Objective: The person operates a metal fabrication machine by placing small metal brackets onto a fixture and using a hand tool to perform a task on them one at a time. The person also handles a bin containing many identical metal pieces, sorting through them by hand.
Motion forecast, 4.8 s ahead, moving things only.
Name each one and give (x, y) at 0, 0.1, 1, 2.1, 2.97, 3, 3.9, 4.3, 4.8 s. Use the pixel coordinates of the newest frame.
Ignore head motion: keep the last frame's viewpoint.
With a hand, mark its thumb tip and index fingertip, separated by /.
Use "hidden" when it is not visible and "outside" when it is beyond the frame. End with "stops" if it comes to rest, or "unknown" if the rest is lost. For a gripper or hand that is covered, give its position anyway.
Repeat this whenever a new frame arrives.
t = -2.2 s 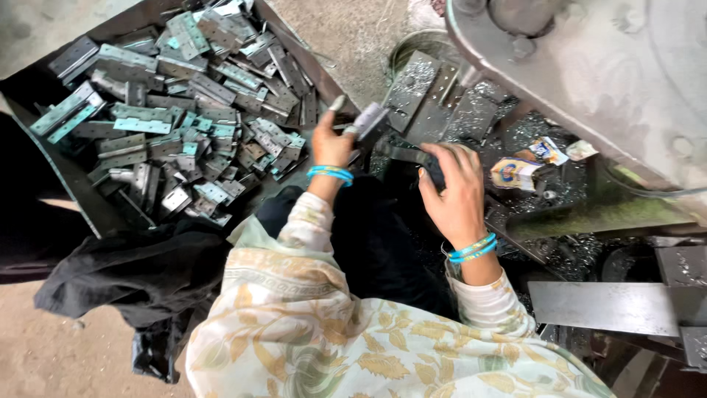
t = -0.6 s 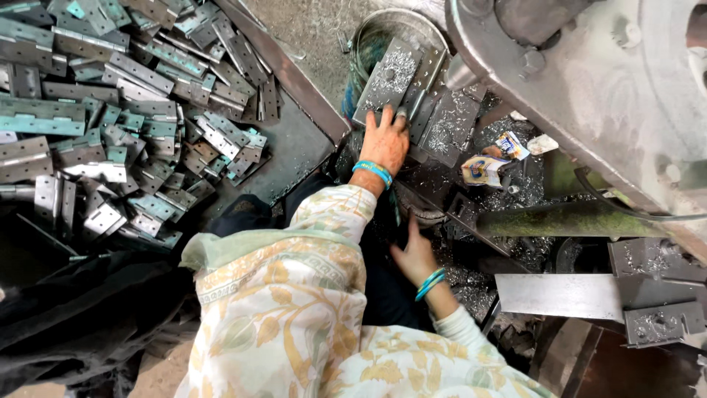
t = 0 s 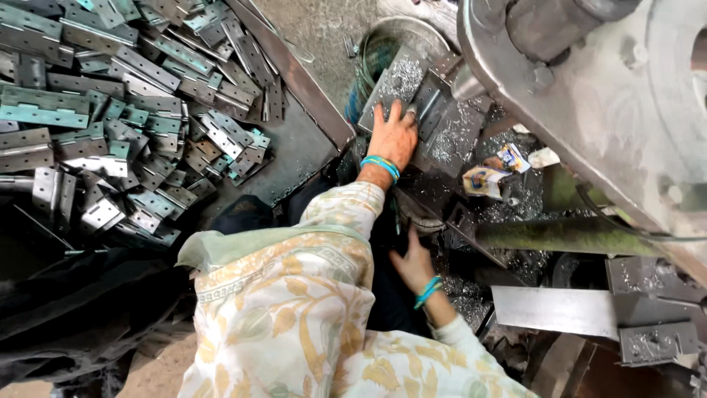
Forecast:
steel hinge: (430, 103) (431, 101) (431, 90) (416, 112) (433, 147) (437, 150) (415, 124) (418, 118) (422, 114)
black and green lever handle: (401, 235) (404, 228) (388, 238) (406, 200) (403, 214) (403, 214) (403, 214) (403, 218) (399, 225)
left hand: (411, 133)/(411, 123) (410, 130)/(410, 123) (415, 125)/(415, 112) (402, 152)/(398, 140) (414, 139)/(413, 124) (418, 138)/(416, 122) (403, 158)/(401, 145) (405, 144)/(405, 135) (407, 141)/(407, 131)
right hand: (391, 253)/(415, 220) (400, 245)/(428, 212) (380, 257)/(391, 238) (396, 210)/(417, 182) (429, 179)/(443, 163) (431, 175)/(442, 164) (415, 191)/(426, 152) (398, 234)/(413, 212) (393, 243)/(410, 216)

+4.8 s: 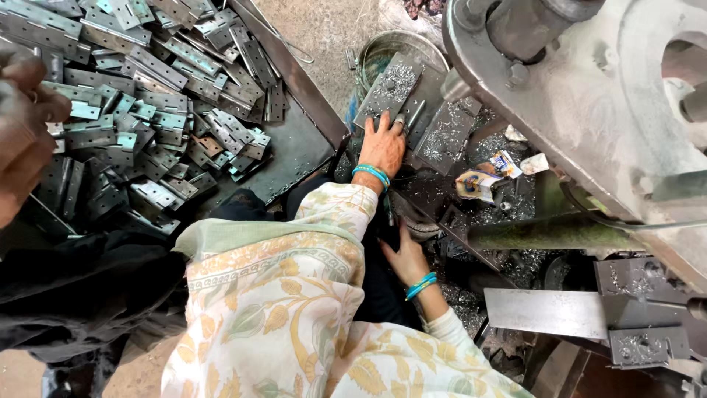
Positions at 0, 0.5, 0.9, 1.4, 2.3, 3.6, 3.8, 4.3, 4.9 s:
steel hinge: (413, 117) (415, 110) (425, 100) (414, 90) (295, 115) (249, 149) stops
steel hinge: hidden hidden hidden hidden hidden hidden hidden (294, 110) (420, 109)
black and green lever handle: (390, 224) (381, 229) (386, 229) (402, 208) (393, 227) stops
left hand: (399, 142)/(399, 133) (402, 135)/(402, 127) (409, 125)/(408, 116) (409, 124)/(406, 115) (317, 121)/(313, 102) (278, 141)/(276, 140) (281, 143)/(280, 142) (325, 137)/(326, 136) (395, 162)/(400, 148)
right hand: (383, 242)/(401, 216) (373, 247)/(392, 218) (378, 256)/(393, 227) (399, 227)/(409, 203) (381, 240)/(399, 202) (388, 238)/(397, 211) (387, 237)/(397, 211) (384, 239)/(395, 213) (383, 244)/(394, 217)

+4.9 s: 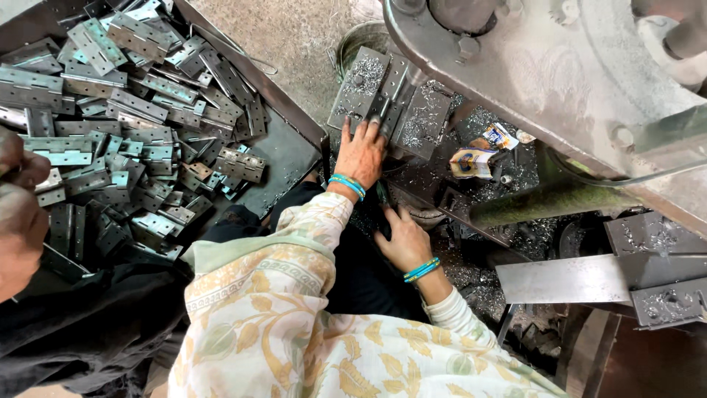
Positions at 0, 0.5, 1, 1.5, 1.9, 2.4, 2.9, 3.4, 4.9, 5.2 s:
steel hinge: (394, 95) (398, 94) (396, 85) (398, 86) (396, 79) (398, 83) (399, 85) (399, 85) (382, 114) (373, 133)
left hand: (379, 151)/(382, 136) (386, 144)/(389, 133) (384, 137)/(385, 130) (384, 139)/(388, 132) (382, 135)/(385, 127) (382, 127)/(383, 121) (383, 121)/(385, 113) (383, 118)/(385, 106) (371, 148)/(371, 136) (372, 146)/(371, 130)
right hand: (376, 234)/(384, 206) (380, 231)/(394, 190) (377, 244)/(391, 209) (383, 230)/(406, 192) (375, 242)/(388, 214) (381, 245)/(394, 210) (387, 232)/(408, 196) (380, 240)/(392, 209) (379, 218)/(398, 188) (386, 209)/(402, 180)

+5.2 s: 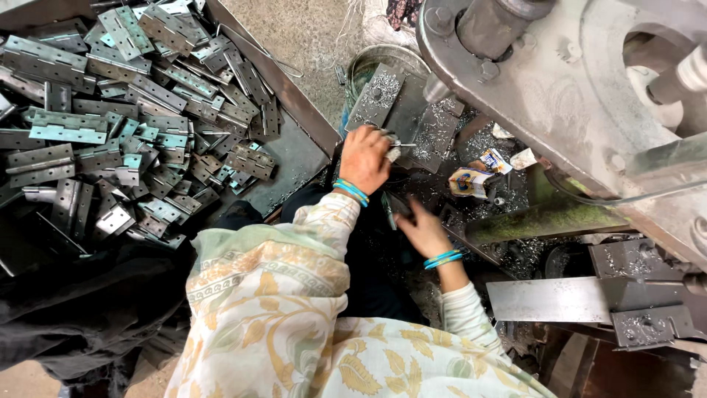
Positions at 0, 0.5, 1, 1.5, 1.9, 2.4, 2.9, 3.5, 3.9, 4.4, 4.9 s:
steel hinge: (389, 145) (411, 144) (403, 124) (396, 116) (405, 112) (405, 107) (408, 96) (404, 96) (350, 103) (228, 153) (241, 169)
black and green lever handle: (392, 212) (397, 228) (399, 212) (382, 236) (392, 225) (391, 230) (387, 233) (383, 244) (394, 229) (392, 229) (384, 218)
left hand: (387, 157)/(388, 142) (382, 136)/(378, 116) (391, 154)/(388, 145) (391, 148)/(389, 141) (395, 141)/(393, 134) (394, 134)/(394, 123) (395, 138)/(395, 130) (399, 136)/(398, 126) (372, 122)/(368, 106) (252, 155)/(244, 146) (276, 146)/(279, 144)
right hand: (393, 219)/(408, 193) (431, 160)/(440, 152) (398, 200)/(409, 178) (375, 249)/(389, 220) (386, 245)/(404, 212) (386, 250)/(400, 218) (379, 252)/(390, 228) (380, 255)/(388, 229) (387, 245)/(399, 222) (383, 242)/(395, 214) (376, 233)/(388, 206)

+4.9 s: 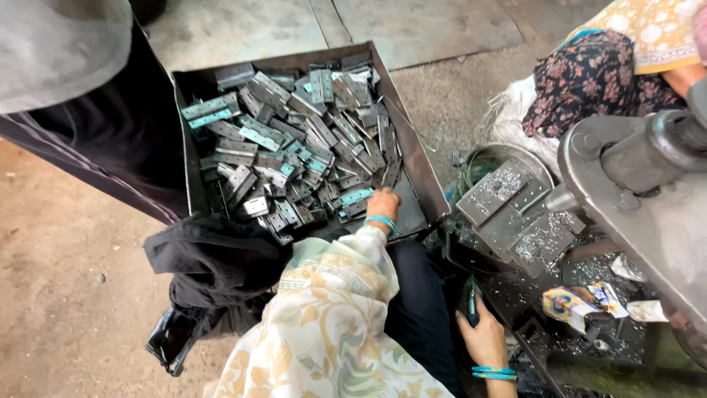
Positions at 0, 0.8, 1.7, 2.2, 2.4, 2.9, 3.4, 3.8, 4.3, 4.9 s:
steel hinge: (390, 177) (528, 216) (535, 207) (536, 208) (538, 213) (533, 213) (529, 209) (540, 215) (522, 223) (510, 234)
black and green lever handle: (471, 303) (483, 312) (478, 316) (468, 328) (473, 326) (476, 320) (466, 320) (462, 334) (477, 311) (479, 311)
left hand: (393, 203)/(395, 202) (495, 267)/(512, 262) (501, 242)/(501, 238) (503, 240)/(505, 233) (505, 241)/(506, 237) (509, 241)/(511, 233) (508, 236)/(509, 227) (512, 240)/(513, 232) (495, 250)/(494, 243) (491, 255)/(494, 247)
right hand: (458, 314)/(477, 294) (465, 325)/(485, 305) (462, 336)/(484, 312) (452, 339)/(477, 319) (460, 346)/(483, 323) (462, 338)/(479, 315) (455, 340)/(473, 321) (445, 344)/(466, 324) (463, 327)/(478, 310) (466, 323)/(483, 309)

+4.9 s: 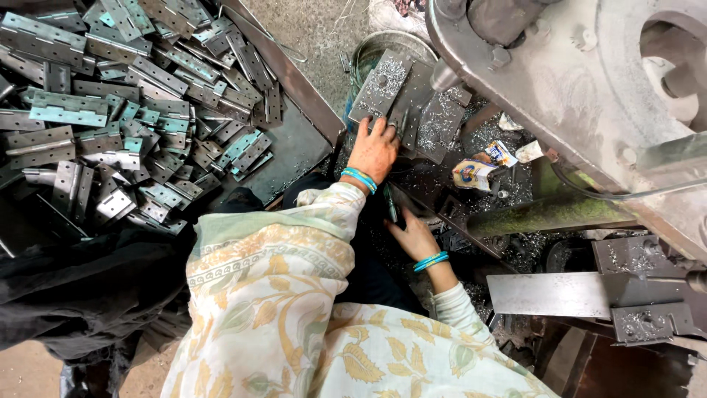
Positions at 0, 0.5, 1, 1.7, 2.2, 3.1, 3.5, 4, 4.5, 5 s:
steel hinge: (403, 122) (427, 144) (410, 114) (410, 108) (410, 105) (417, 107) (422, 96) (422, 91) (420, 91) (400, 88)
black and green lever handle: (393, 210) (396, 209) (396, 209) (392, 220) (389, 220) (403, 215) (394, 225) (392, 238) (397, 220) (390, 225)
left hand: (391, 150)/(392, 141) (400, 143)/(403, 128) (399, 145)/(396, 131) (397, 135)/(396, 127) (399, 136)/(398, 128) (404, 135)/(403, 132) (404, 128)/(403, 123) (405, 123)/(405, 122) (407, 127)/(409, 117) (409, 117)/(403, 103)
right hand: (388, 223)/(401, 203) (428, 160)/(438, 149) (408, 177)/(412, 148) (386, 241)/(401, 209) (384, 237)/(395, 209) (399, 233)/(409, 203) (385, 241)/(399, 216) (383, 246)/(395, 219) (397, 238)/(407, 215) (389, 237)/(397, 213)

